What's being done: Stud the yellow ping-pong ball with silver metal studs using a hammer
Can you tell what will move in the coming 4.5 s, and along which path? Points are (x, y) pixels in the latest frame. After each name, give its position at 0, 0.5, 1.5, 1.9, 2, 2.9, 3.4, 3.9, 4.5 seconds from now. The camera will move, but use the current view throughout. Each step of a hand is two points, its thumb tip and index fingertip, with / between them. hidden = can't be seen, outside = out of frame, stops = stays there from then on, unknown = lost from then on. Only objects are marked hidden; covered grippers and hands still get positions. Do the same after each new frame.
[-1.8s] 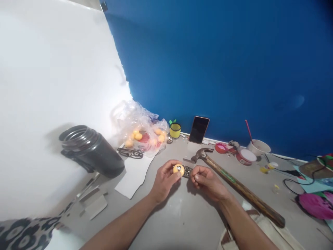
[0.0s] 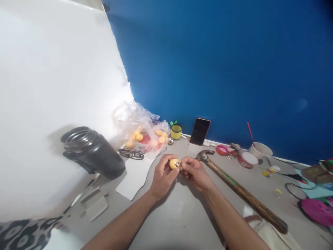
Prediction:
yellow ping-pong ball: (174, 164) (175, 163) (176, 162) (176, 162) (176, 162) (177, 164) (173, 159) stops
claw hammer with wooden handle: (238, 188) (238, 188) (238, 188) (238, 188) (238, 188) (238, 188) (238, 184) (229, 166) (222, 171)
left hand: (179, 168)/(178, 160) (180, 167)/(177, 157) (181, 166)/(179, 157) (181, 166)/(180, 157) (181, 166)/(180, 156) (182, 167)/(180, 157) (178, 164)/(177, 152) stops
right hand: (183, 164)/(184, 168) (184, 163)/(184, 165) (183, 163)/(183, 165) (183, 162)/(182, 165) (182, 162)/(182, 165) (180, 164)/(182, 165) (214, 170)/(217, 167) (207, 158)/(206, 157) (199, 160)/(201, 161)

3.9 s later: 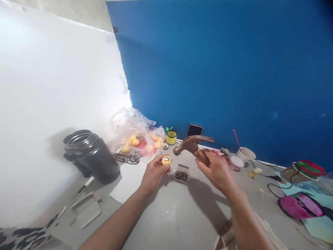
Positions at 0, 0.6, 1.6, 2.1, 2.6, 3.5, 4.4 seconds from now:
claw hammer with wooden handle: (216, 165) (209, 169) (224, 182) (222, 185) stops
left hand: (171, 164)/(169, 156) (171, 165)/(170, 157) (167, 160)/(169, 155) (165, 159)/(167, 155) (166, 160)/(168, 157) (170, 163)/(170, 157) (175, 169)/(174, 161)
right hand: (199, 160)/(198, 159) (191, 162)/(193, 164) (202, 169)/(203, 169) (182, 171)/(182, 173) (182, 173)/(179, 176) (185, 168)/(181, 170) (182, 164)/(181, 165)

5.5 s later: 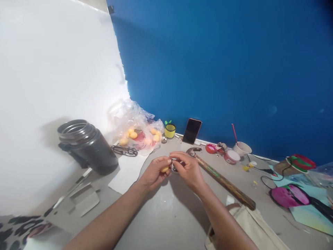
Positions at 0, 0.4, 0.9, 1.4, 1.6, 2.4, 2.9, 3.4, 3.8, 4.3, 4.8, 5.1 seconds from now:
yellow ping-pong ball: (165, 168) (165, 167) (167, 160) (166, 164) (165, 164) (166, 165) (166, 165) (165, 159) (165, 156) (165, 158) (166, 159) (168, 158)
claw hammer with wooden handle: (219, 177) (219, 177) (219, 177) (219, 177) (219, 177) (219, 177) (219, 177) (219, 174) (218, 162) (212, 164) (215, 166) (224, 174)
silver metal stud: (172, 160) (170, 160) (172, 160) (169, 164) (169, 164) (168, 167) (168, 166) hidden hidden hidden hidden hidden
left hand: (173, 161)/(170, 165) (169, 157)/(171, 162) (167, 154)/(171, 157) (164, 152)/(169, 163) (163, 153)/(170, 164) (167, 155)/(168, 167) (166, 155)/(168, 167) (174, 163)/(170, 155) (172, 161)/(169, 152) (172, 162)/(170, 155) (173, 165)/(171, 156) (174, 165)/(172, 153)
right hand: (174, 161)/(168, 159) (174, 160)/(170, 161) (173, 160)/(174, 160) (168, 164)/(170, 165) (168, 164)/(170, 166) (167, 167)/(170, 168) (165, 166)/(169, 168) (200, 164)/(202, 163) (201, 152)/(199, 147) (189, 154)/(185, 150) (191, 154)/(187, 147) (198, 159)/(197, 152)

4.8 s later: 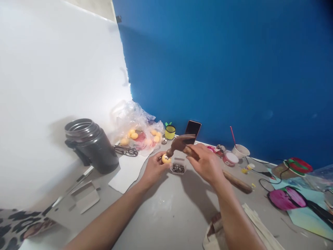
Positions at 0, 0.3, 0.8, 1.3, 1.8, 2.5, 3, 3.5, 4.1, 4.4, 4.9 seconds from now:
claw hammer with wooden handle: (212, 165) (221, 175) (216, 176) stops
right hand: (190, 155)/(187, 147) (197, 160)/(196, 153) (193, 161)/(192, 160) (181, 168)/(178, 168) (181, 170)/(179, 170) (180, 163)/(180, 167) (177, 158)/(177, 160) (178, 160)/(177, 160) (177, 161)/(176, 162) stops

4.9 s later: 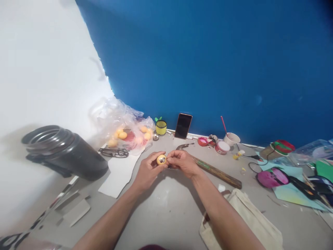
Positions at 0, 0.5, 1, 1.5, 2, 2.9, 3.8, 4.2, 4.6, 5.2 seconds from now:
claw hammer with wooden handle: (208, 168) (208, 168) (208, 168) (212, 159) (201, 153) (216, 161) (213, 171) stops
left hand: (167, 164)/(166, 155) (166, 164)/(166, 157) (167, 163)/(163, 151) (163, 160)/(160, 151) (163, 161)/(162, 152) (163, 161)/(160, 149) (157, 155)/(159, 149) (157, 155)/(159, 150) (157, 156)/(159, 151) (161, 161)/(160, 149)
right hand: (166, 160)/(167, 160) (165, 161)/(168, 161) (178, 152)/(179, 156) (195, 150)/(194, 149) (184, 149)/(183, 150) (194, 149)/(193, 145) (175, 162)/(175, 164) (173, 164)/(172, 165) (174, 162)/(172, 164) (168, 160)/(168, 158)

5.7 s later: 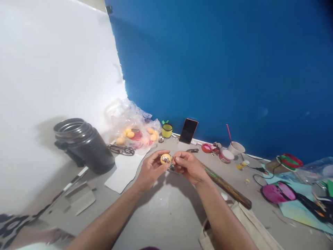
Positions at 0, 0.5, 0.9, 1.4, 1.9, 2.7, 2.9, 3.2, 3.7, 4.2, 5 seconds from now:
yellow ping-pong ball: (166, 159) (164, 158) (165, 160) (161, 165) (175, 147) (214, 139) (189, 141) (170, 160) (165, 164) (164, 166) (164, 168)
silver metal stud: (174, 158) (174, 159) (179, 158) (171, 163) hidden hidden hidden hidden (171, 162) (167, 166) (167, 167)
left hand: (171, 165)/(169, 154) (170, 163)/(168, 153) (171, 163)/(168, 158) (172, 165)/(168, 168) (183, 151)/(182, 152) (219, 147)/(216, 144) (193, 148)/(196, 142) (177, 166)/(175, 157) (170, 168)/(169, 163) (166, 171)/(166, 169) (167, 171)/(166, 170)
right hand: (175, 158)/(176, 163) (173, 161)/(176, 163) (177, 160)/(180, 163) (172, 164)/(173, 167) (171, 178)/(169, 179) (168, 195)/(170, 195) (174, 192)/(173, 192) (181, 168)/(178, 167) (171, 163)/(172, 164) (166, 168)/(168, 168) (166, 169)/(167, 169)

